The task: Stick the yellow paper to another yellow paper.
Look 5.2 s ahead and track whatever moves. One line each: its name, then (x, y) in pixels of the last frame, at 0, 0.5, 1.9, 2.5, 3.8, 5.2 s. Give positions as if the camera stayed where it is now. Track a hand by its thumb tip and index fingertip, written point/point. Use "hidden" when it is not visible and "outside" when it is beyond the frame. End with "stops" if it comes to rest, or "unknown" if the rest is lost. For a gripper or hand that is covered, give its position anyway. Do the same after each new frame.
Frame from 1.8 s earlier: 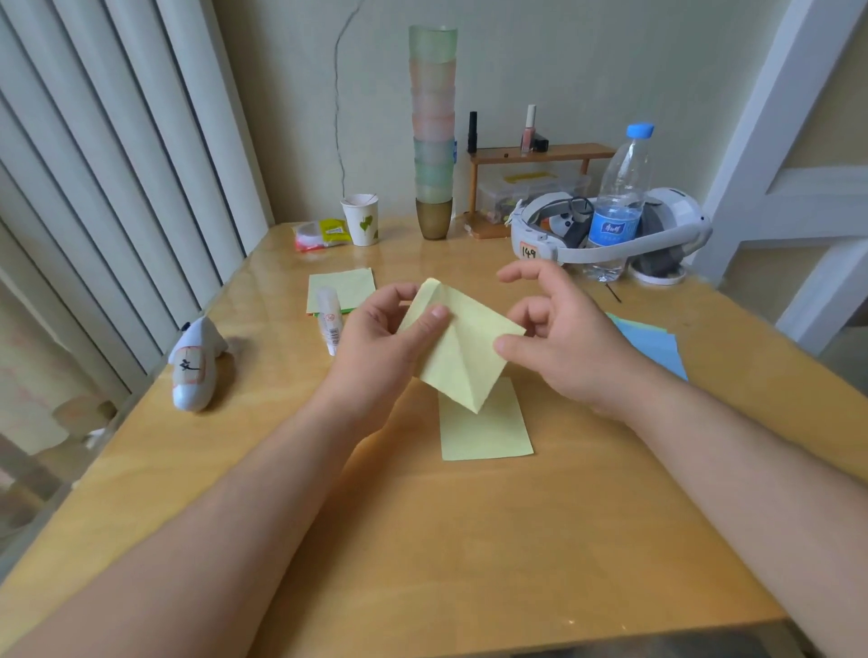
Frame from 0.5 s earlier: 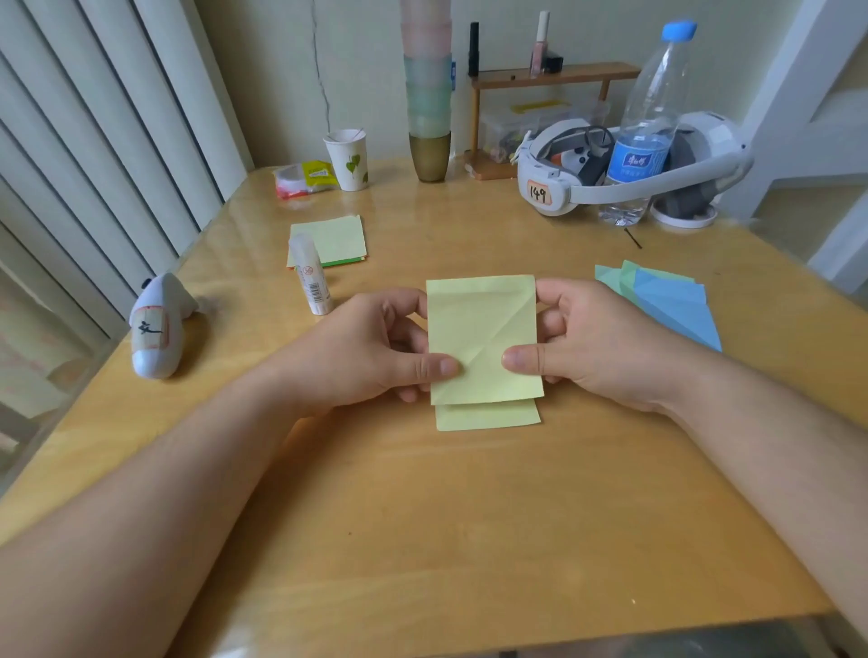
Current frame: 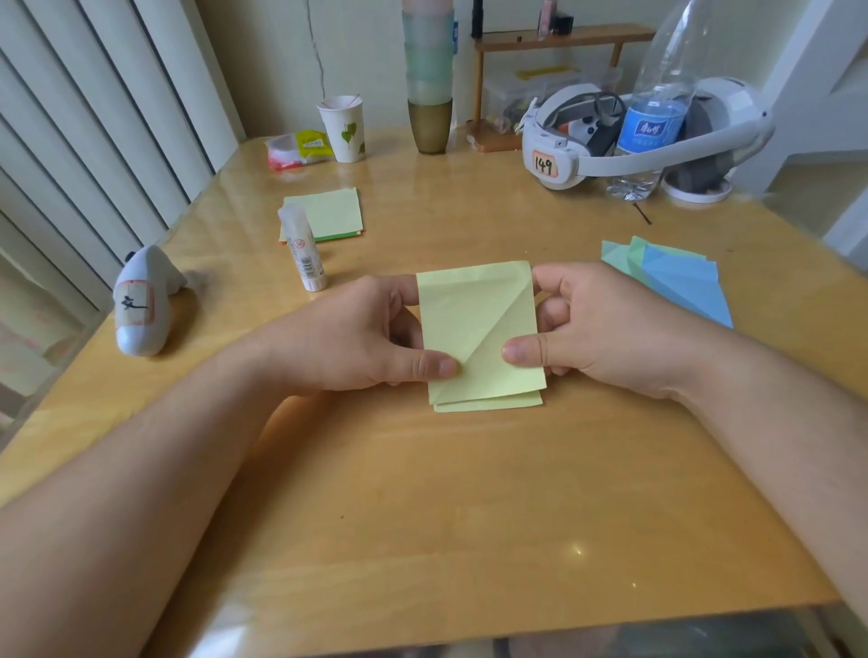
creased yellow paper: (480, 332) (482, 343) (481, 345) (479, 347) (481, 350) (484, 352)
left hand: (458, 369)/(464, 325) (457, 388)/(454, 334) (462, 397)/(451, 330) (464, 400)/(444, 345) (481, 400)/(443, 338) (465, 395)/(457, 357)
right hand: (506, 359)/(490, 305) (502, 384)/(492, 321) (504, 403)/(514, 338) (510, 411)/(513, 339) (497, 416)/(503, 345) (496, 394)/(503, 351)

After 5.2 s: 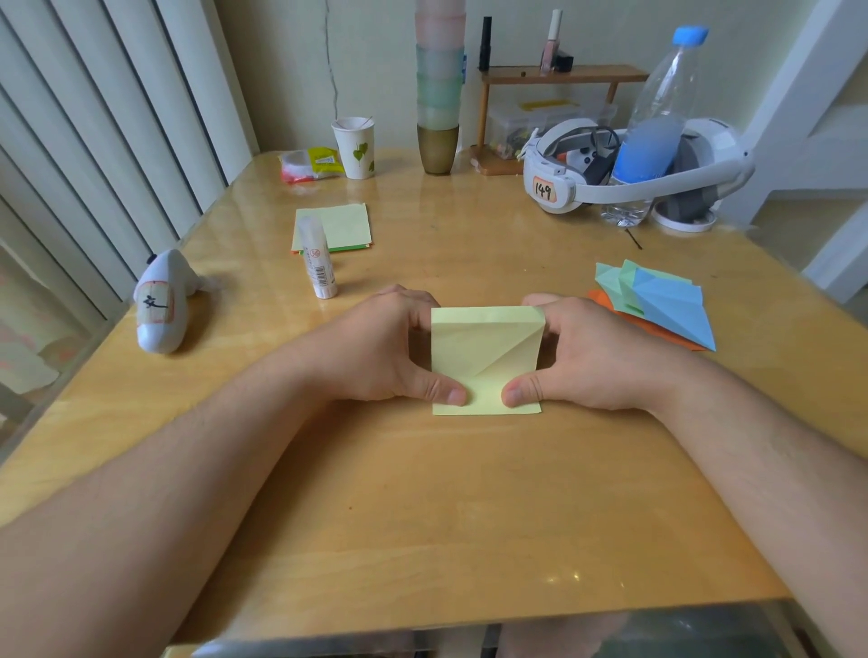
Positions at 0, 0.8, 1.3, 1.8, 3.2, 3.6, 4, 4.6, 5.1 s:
left hand: (467, 399)/(461, 364) (468, 390)/(467, 357) (470, 385)/(465, 350) (481, 381)/(477, 341) (470, 362)/(463, 333) (461, 356)/(455, 328) (479, 348)/(470, 325) (456, 342)/(450, 325) (478, 338)/(472, 329)
right hand: (496, 399)/(503, 360) (500, 379)/(500, 356) (494, 377)/(501, 355) (470, 369)/(480, 343) (485, 356)/(498, 335) (490, 353)/(503, 329) (470, 349)/(484, 331) (489, 342)/(501, 331) (468, 332)/(477, 329)

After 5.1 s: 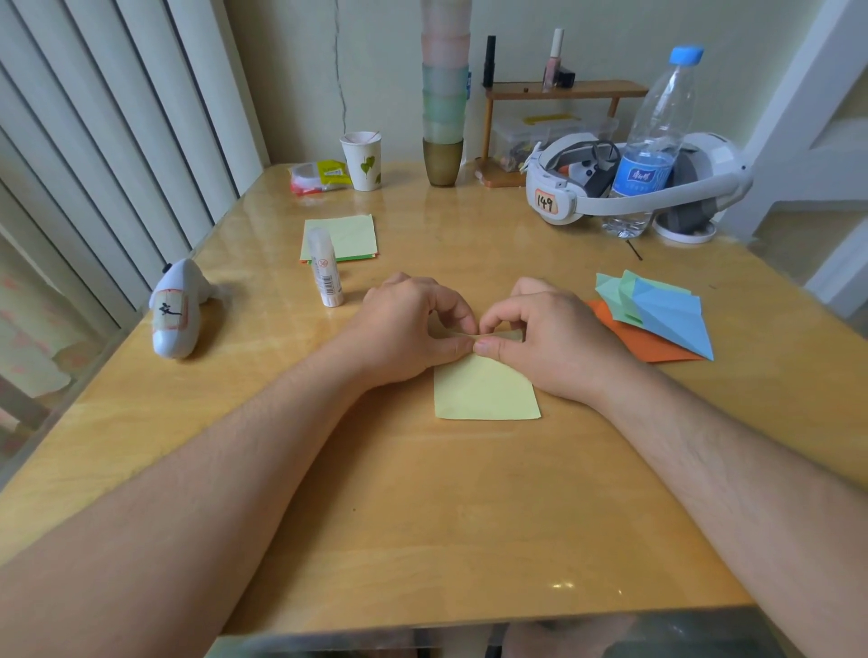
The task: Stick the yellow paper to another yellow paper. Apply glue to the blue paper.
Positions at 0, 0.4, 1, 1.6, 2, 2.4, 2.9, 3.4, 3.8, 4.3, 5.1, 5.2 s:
creased yellow paper: (484, 377) (485, 375) (484, 377) (484, 374) (485, 374) (485, 374) (483, 376) (487, 375) (487, 363) (495, 295) (513, 279) (507, 277)
left hand: (479, 345)/(474, 337) (459, 343)/(465, 337) (473, 331)/(469, 333) (464, 326)/(449, 323) (444, 328)/(438, 321) (452, 331)/(450, 325) (432, 443)/(467, 364) (443, 411)/(453, 394) (444, 361)/(445, 362) (436, 274)/(436, 284) (479, 335)/(474, 327) (477, 331)/(477, 322)
right hand: (470, 340)/(479, 337) (492, 336)/(495, 338) (477, 328)/(484, 334) (491, 324)/(496, 324) (512, 319)/(500, 312) (507, 323)/(497, 314) (527, 444)/(484, 353) (519, 345)/(507, 331) (514, 320)/(510, 324) (562, 253)/(527, 288) (532, 281)/(566, 259) (532, 278)/(562, 251)

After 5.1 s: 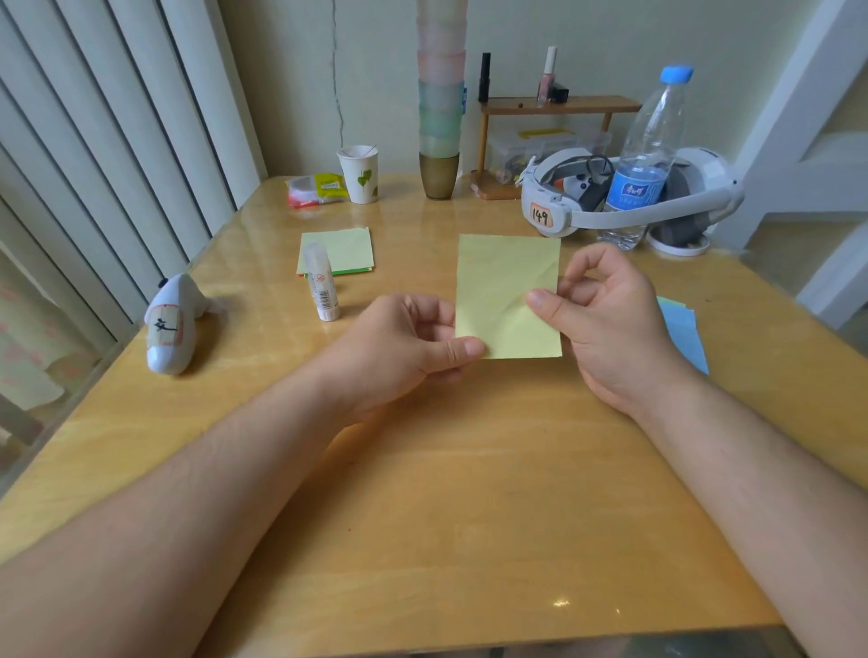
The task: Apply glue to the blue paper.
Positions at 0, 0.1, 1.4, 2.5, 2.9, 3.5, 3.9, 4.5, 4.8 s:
creased yellow paper: (509, 296) (503, 294) (422, 179) (338, 243) stops
blue paper: (684, 332) (684, 332) (684, 332) (684, 332) (684, 332) (656, 316) (701, 306) (483, 379) (479, 381)
left hand: (475, 351)/(470, 343) (473, 347)/(473, 338) (375, 225)/(353, 195) (290, 217)/(295, 211) (410, 286)/(416, 283) (597, 360)/(601, 324) (631, 347)/(620, 306) (475, 387)/(464, 302) (471, 386)/(449, 305)
right hand: (527, 297)/(561, 276) (527, 294)/(557, 267) (446, 220)/(451, 240) (366, 252)/(364, 245) (461, 279)/(452, 266) (661, 344)/(658, 358) (696, 309)/(692, 304) (461, 364)/(450, 341) (461, 367)/(443, 317)

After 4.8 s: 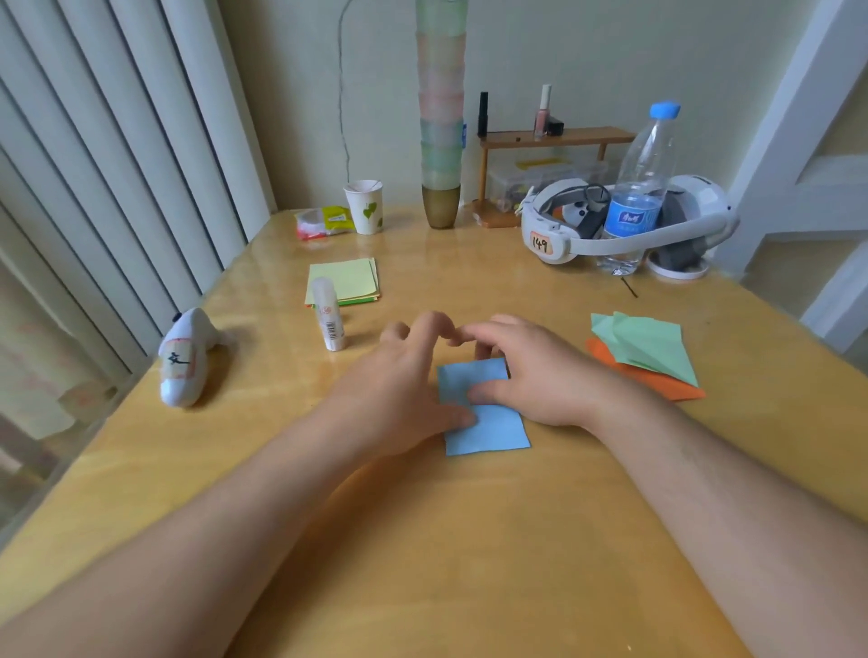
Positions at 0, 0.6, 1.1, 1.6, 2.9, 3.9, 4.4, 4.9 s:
blue paper: (483, 408) (463, 405) (478, 407) stops
white glue stick: (328, 315) (328, 311) (436, 319) (470, 303) (510, 308) (468, 340) (510, 336) (490, 319)
left hand: (474, 414)/(452, 334) (350, 303)/(323, 297) (435, 318)/(447, 322) (449, 347)/(430, 316) (459, 390)/(422, 356) stops
right hand: (465, 394)/(446, 345) (444, 443)/(487, 416) (462, 307)/(430, 302) (478, 294)/(478, 297) (471, 298)/(488, 301) (430, 344)/(465, 348) (482, 346)/(506, 344) (455, 312)/(469, 319)

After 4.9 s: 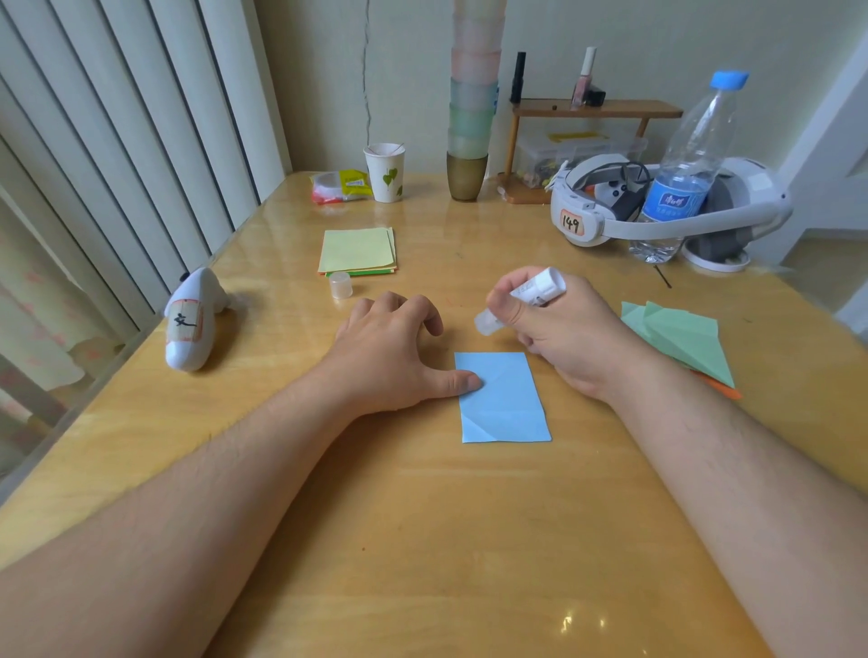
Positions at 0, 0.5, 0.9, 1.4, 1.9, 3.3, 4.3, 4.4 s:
white glue stick: (519, 301) (484, 317) (493, 321) (534, 317) (483, 319) (530, 307) (498, 333) (508, 333)
left hand: (478, 380)/(440, 332) (477, 379)/(438, 332) (478, 378)/(439, 333) (477, 380)/(438, 332) (478, 388)/(442, 333) (471, 396)/(441, 340) stops
right hand: (482, 291)/(495, 299) (455, 313)/(476, 328) (463, 327)/(487, 334) (506, 313)/(524, 327) (456, 319)/(479, 323) (501, 299)/(520, 313) (466, 343)/(491, 340) (478, 345)/(501, 342)

